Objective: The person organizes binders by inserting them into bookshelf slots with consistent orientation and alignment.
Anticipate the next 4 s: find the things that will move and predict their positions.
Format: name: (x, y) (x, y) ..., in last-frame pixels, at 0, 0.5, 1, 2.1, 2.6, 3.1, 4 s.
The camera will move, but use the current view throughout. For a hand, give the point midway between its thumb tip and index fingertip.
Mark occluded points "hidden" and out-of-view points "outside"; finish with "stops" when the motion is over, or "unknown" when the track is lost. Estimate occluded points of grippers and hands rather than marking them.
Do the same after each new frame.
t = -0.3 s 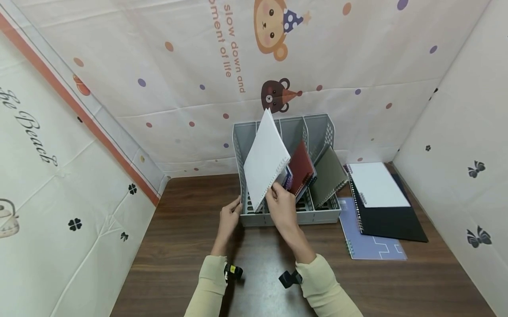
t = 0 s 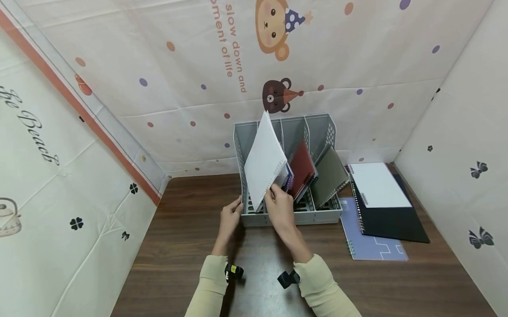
white spiral notebook: (264, 161) (262, 164) (260, 168) (261, 174) stops
left hand: (242, 201) (243, 201) (242, 201) (243, 201) (297, 218) (350, 243) unknown
right hand: (271, 195) (266, 195) (265, 200) (279, 202) (332, 224) (355, 244) (358, 241)

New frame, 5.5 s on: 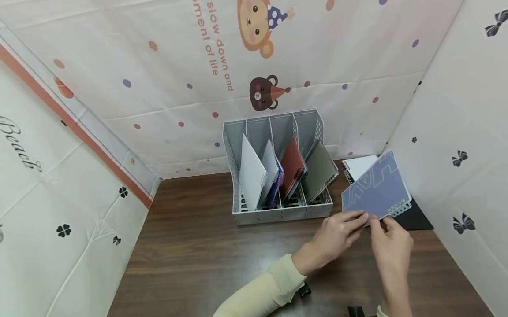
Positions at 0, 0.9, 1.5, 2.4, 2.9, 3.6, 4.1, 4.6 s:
blue notebook with outline lettering: (377, 189) (372, 191) (357, 192) (334, 190) (311, 188) (284, 180) (271, 179) (259, 178)
left hand: (371, 226) (266, 189) (233, 198) stops
right hand: (377, 219) (381, 221) (369, 221) (349, 219) (325, 210) (298, 205) (278, 204) (262, 202)

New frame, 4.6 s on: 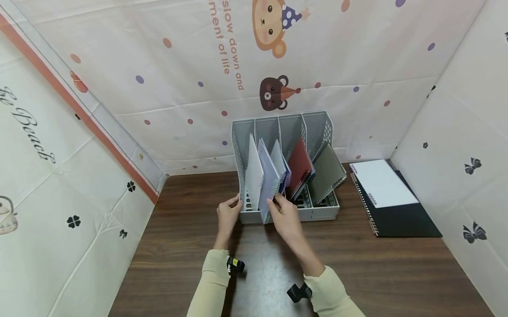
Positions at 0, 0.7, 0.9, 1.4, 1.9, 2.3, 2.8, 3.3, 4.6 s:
blue notebook with outline lettering: (268, 178) (249, 173) (247, 171) (239, 169) (238, 170) (241, 167) (243, 166) (245, 169) (258, 169)
right hand: (269, 202) (252, 196) (249, 192) (243, 191) (240, 195) (242, 194) (244, 190) (247, 188) (359, 219)

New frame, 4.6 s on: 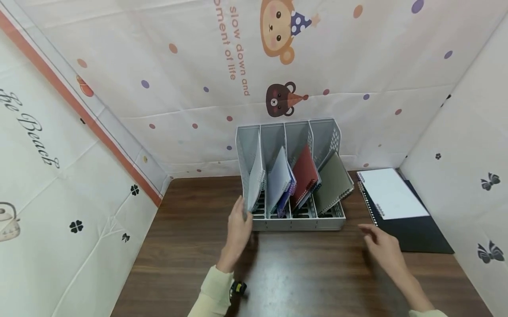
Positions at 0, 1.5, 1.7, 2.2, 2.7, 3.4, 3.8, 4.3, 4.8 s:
purple lettered notebook with white back: (392, 193) (387, 197) (387, 199) (381, 206) (384, 210) (397, 194) (411, 189) (402, 190) (401, 193)
left hand: (249, 205) (378, 223) (377, 221) (373, 219) (377, 223) (396, 216) (408, 223) (384, 227) (284, 216)
right hand: (367, 231) (384, 224) (381, 226) unknown

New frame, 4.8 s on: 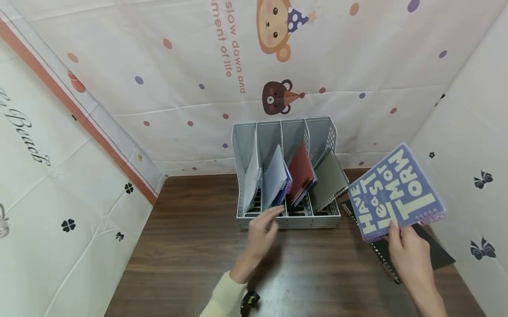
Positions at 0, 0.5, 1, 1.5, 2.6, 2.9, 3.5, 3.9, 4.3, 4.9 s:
purple lettered notebook with white back: (396, 192) (389, 192) (386, 192) (377, 190) (343, 186) (340, 183) (329, 165) (321, 166) (319, 172) (318, 171)
left hand: (280, 215) (235, 208) (240, 208) stops
right hand: (398, 226) (393, 227) (389, 226) (381, 223) (346, 212) (343, 207) (332, 192) (326, 191) (324, 199) (323, 202)

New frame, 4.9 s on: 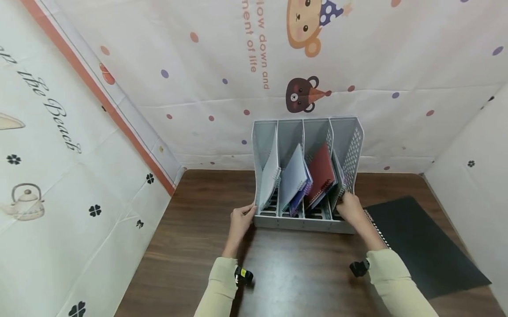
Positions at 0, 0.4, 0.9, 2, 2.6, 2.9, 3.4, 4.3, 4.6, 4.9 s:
purple lettered notebook with white back: (340, 173) (342, 172) (362, 169) stops
left hand: (258, 207) (257, 207) (257, 206) (295, 213) (366, 251) (377, 244) (392, 242) stops
right hand: (343, 206) (343, 201) (355, 204) (411, 246) (410, 264) (411, 266) (411, 267) (410, 268) stops

